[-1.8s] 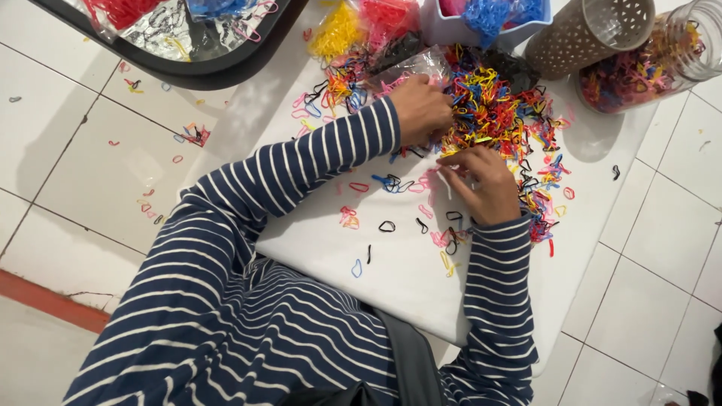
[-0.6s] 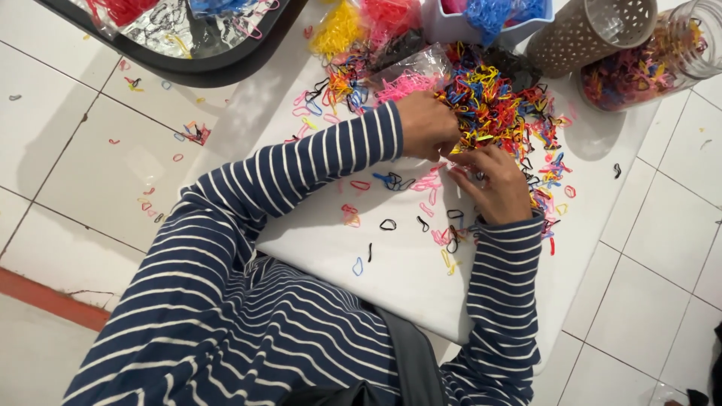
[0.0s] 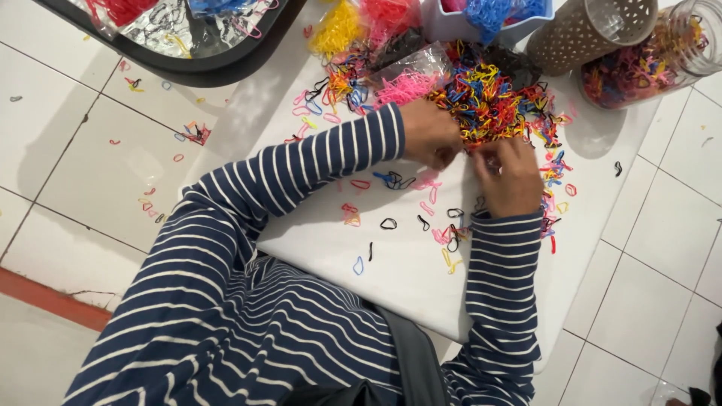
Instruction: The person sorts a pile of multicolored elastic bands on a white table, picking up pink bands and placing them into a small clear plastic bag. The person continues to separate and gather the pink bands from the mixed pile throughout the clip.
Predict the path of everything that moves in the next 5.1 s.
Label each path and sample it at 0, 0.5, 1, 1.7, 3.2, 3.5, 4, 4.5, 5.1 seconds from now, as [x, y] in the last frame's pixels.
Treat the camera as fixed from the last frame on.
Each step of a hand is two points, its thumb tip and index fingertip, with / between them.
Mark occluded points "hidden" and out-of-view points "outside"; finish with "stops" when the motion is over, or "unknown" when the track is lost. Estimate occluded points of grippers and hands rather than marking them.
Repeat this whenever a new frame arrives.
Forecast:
left hand: [440, 166]/[441, 160] [421, 109]/[410, 119] [431, 120]/[427, 122] [442, 144]/[443, 134] [439, 101]/[424, 106] [450, 105]/[431, 106] [450, 138]/[443, 137] [428, 151]/[439, 140] [456, 122]/[441, 125]
right hand: [477, 156]/[482, 150] [471, 148]/[472, 145] [460, 150]/[462, 142] [437, 156]/[445, 151] [444, 166]/[442, 161] [431, 167]/[442, 164] [454, 152]/[462, 158] [477, 148]/[478, 142] [437, 159]/[451, 154]

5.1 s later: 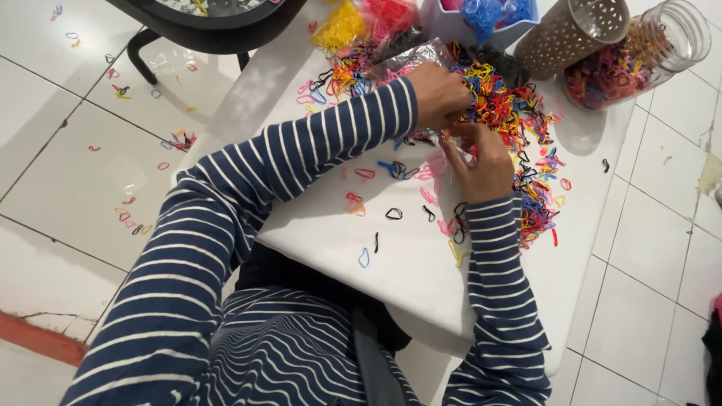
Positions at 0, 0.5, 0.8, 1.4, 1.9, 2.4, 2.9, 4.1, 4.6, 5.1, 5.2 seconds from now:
left hand: [456, 112]/[441, 115] [452, 97]/[447, 98] [442, 103]/[428, 106] [447, 111]/[433, 107] [464, 111]/[452, 112] [451, 94]/[449, 87] [430, 104]/[435, 81] [444, 96]/[445, 92] [455, 113]/[453, 106] [471, 88]/[470, 83] [474, 88]/[472, 82]
right hand: [442, 139]/[456, 135] [455, 134]/[457, 130] [447, 132]/[453, 128] [458, 132]/[458, 124] [459, 131]/[462, 132] [438, 134]/[438, 130] [457, 118]/[452, 112] [461, 121]/[464, 118] [477, 122]/[475, 115] [472, 108]/[479, 99] [469, 106]/[479, 98]

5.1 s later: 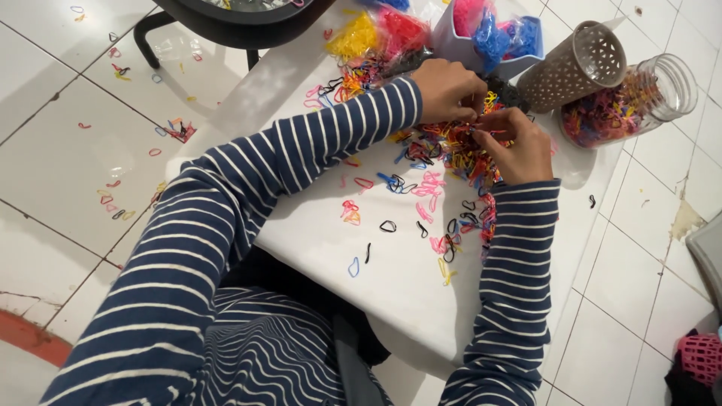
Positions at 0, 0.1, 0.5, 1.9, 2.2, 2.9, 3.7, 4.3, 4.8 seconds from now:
left hand: [477, 113]/[476, 108] [479, 113]/[478, 107] [482, 109]/[481, 103] [441, 122]/[431, 115] [436, 121]/[430, 116] [442, 128]/[440, 104] [434, 135]/[440, 132] [430, 140]/[433, 126] [439, 138]/[439, 129]
right hand: [476, 132]/[484, 124] [474, 130]/[485, 123] [474, 126]/[478, 130] [457, 150]/[447, 146] [461, 148]/[454, 146] [433, 139]/[444, 132] [447, 168]/[445, 162] [462, 155]/[448, 146] [502, 159]/[489, 151]

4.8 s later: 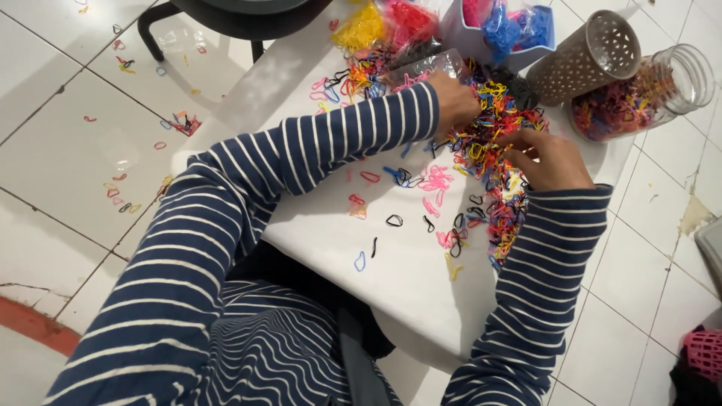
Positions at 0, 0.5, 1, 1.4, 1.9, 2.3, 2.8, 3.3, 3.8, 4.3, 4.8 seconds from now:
clear plastic bag of pink bands: [425, 71] [425, 71] [425, 71] [426, 96] [428, 90] [422, 95] [412, 101] [412, 101] [449, 108] [460, 100] [458, 103]
left hand: [446, 131]/[446, 122] [429, 148]/[433, 125] [441, 124]/[439, 114] [455, 58]/[467, 57] [460, 66]/[452, 54] [460, 61]/[459, 49] [463, 69]/[461, 61] [454, 85]/[456, 69] [484, 126]/[507, 81] [438, 127]/[464, 94] [430, 133]/[466, 87]
right hand: [510, 153]/[497, 145] [488, 157]/[477, 157] [434, 187]/[438, 173] [455, 163]/[453, 159] [474, 134]/[473, 130] [482, 121]/[482, 113] [481, 114]/[481, 106] [470, 114]/[472, 103] [479, 104]/[486, 105] [507, 123]/[508, 121] [442, 174]/[438, 172]

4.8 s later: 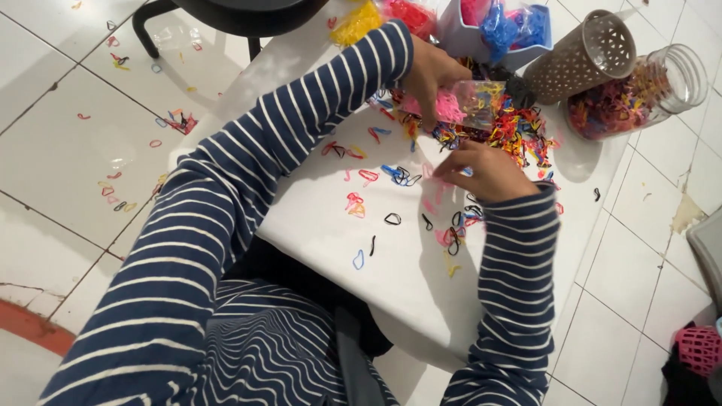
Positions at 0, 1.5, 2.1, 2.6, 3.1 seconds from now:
left hand: [431, 134]/[467, 88] [433, 138]/[474, 77] [433, 137]/[475, 74] [435, 136]/[468, 92] [436, 130]/[469, 86]
right hand: [443, 175]/[439, 173] [431, 205]/[443, 178] [447, 177]/[444, 172] [429, 197]/[431, 175] [425, 178]/[425, 169]

